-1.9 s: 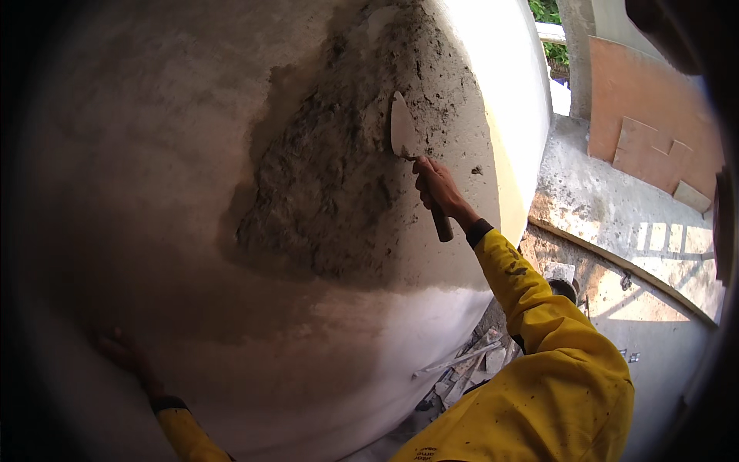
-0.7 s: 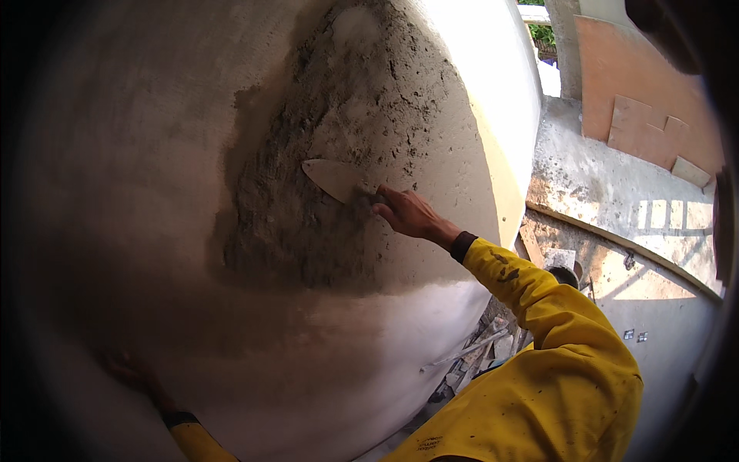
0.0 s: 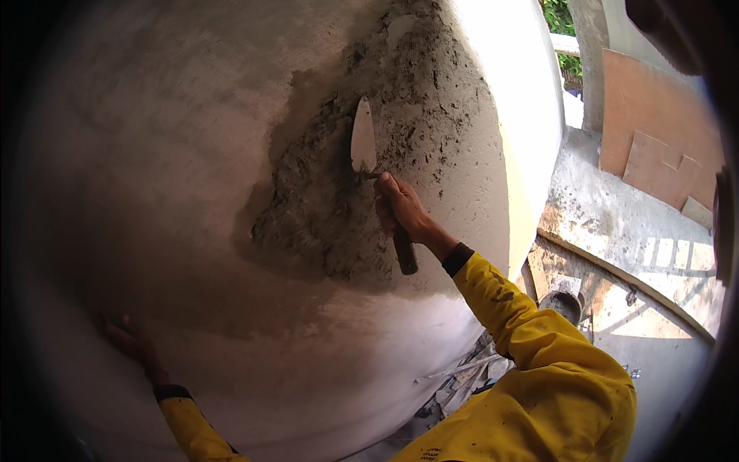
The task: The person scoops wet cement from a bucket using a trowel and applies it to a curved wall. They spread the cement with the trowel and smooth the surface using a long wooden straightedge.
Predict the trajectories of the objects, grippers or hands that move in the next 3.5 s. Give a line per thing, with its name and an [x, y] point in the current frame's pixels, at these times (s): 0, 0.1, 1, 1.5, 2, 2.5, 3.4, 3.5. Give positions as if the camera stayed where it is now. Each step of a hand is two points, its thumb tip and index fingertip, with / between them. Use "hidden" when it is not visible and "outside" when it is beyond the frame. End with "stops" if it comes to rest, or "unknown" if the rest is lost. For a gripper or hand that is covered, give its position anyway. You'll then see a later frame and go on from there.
pointed metal trowel with wooden handle: [366, 162] [347, 176] [379, 127] [334, 196] [337, 190] [284, 252] [358, 126] [347, 138]
right hand: [384, 173]/[379, 195] [368, 189]/[368, 210] [397, 134]/[394, 156] [370, 215]/[371, 196] [359, 205]/[359, 222] [296, 282]/[303, 260] [371, 155]/[377, 142] [365, 172]/[370, 158]

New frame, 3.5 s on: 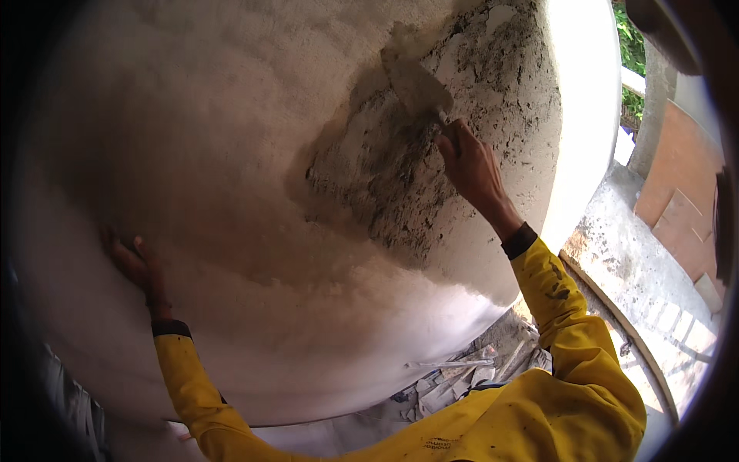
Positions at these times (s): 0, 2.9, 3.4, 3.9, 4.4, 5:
pointed metal trowel with wooden handle: [428, 100] [558, 349] [632, 384] [379, 329] [458, 167] [456, 185]
right hand: [440, 139]/[447, 126] [550, 360]/[550, 362] [599, 334]/[615, 339] [372, 353]/[379, 342] [467, 201]/[474, 193] [467, 200]/[450, 213]

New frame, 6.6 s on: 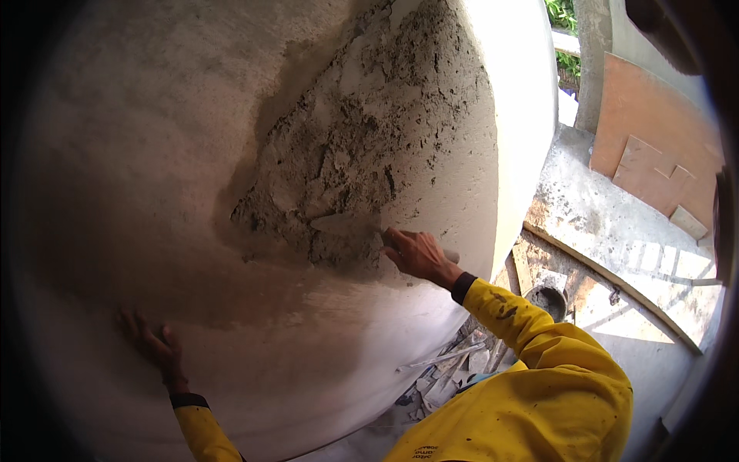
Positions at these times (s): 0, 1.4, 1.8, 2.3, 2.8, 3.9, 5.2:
pointed metal trowel with wooden handle: [363, 228] [384, 153] [340, 200] [395, 118] [358, 192] [388, 161] [391, 247]
right hand: [386, 249]/[392, 238] [403, 183]/[408, 175] [359, 218]/[357, 229] [406, 149]/[412, 145] [375, 209]/[379, 215] [402, 171]/[391, 192] [414, 258]/[422, 265]

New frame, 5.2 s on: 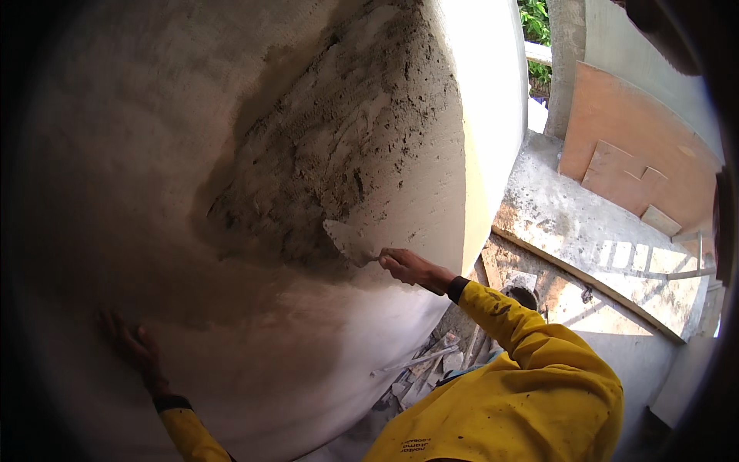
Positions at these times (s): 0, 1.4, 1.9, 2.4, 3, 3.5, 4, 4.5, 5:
pointed metal trowel with wooden handle: [359, 248] [522, 310] [519, 318] [511, 327] [557, 310] [365, 315] [346, 227] [382, 225] [403, 182]
right hand: [382, 259]/[390, 265] [526, 320]/[530, 323] [514, 322]/[522, 322] [513, 337]/[511, 338] [494, 280]/[525, 287] [366, 343]/[372, 332] [360, 242]/[351, 258] [379, 255]/[384, 251] [408, 199]/[406, 211]

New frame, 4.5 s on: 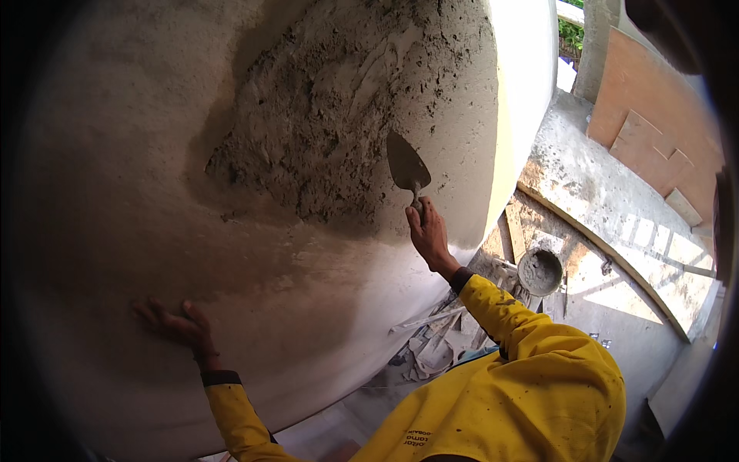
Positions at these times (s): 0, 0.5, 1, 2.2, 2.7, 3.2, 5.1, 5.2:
pointed metal trowel with wooden handle: [411, 176] [434, 129] [340, 212] [551, 282] [537, 281] [544, 289] [339, 255] [334, 268]
right hand: [408, 209]/[413, 204] [440, 148]/[437, 161] [357, 229]/[355, 236] [550, 294]/[553, 296] [531, 282]/[538, 289] [541, 300]/[538, 306] [321, 281]/[327, 268] [325, 289]/[328, 276]

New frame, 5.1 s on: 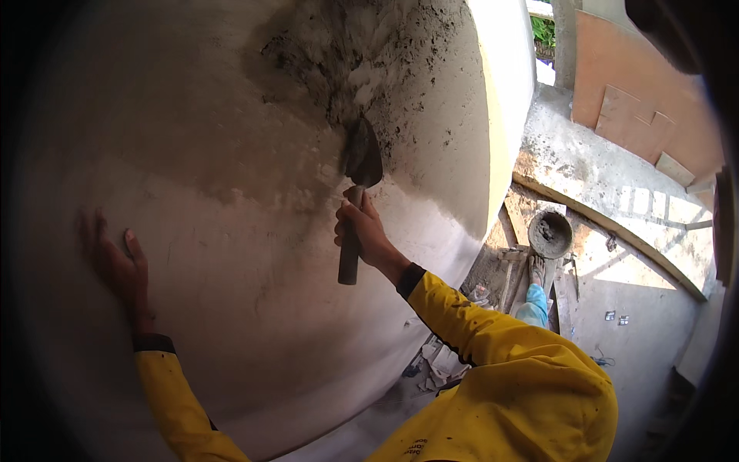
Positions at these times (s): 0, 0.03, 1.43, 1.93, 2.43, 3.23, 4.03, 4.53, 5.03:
pointed metal trowel with wooden handle: [363, 171] [358, 180] [560, 253] [550, 243] [563, 242] [622, 151] [390, 151] [295, 150] hidden
right hand: [344, 199]/[349, 191] [350, 201]/[351, 194] [556, 271]/[559, 272] [550, 248]/[554, 251] [553, 254]/[558, 258] [525, 109]/[572, 118] [359, 184]/[377, 170] [263, 193]/[275, 176] [572, 56]/[621, 38]

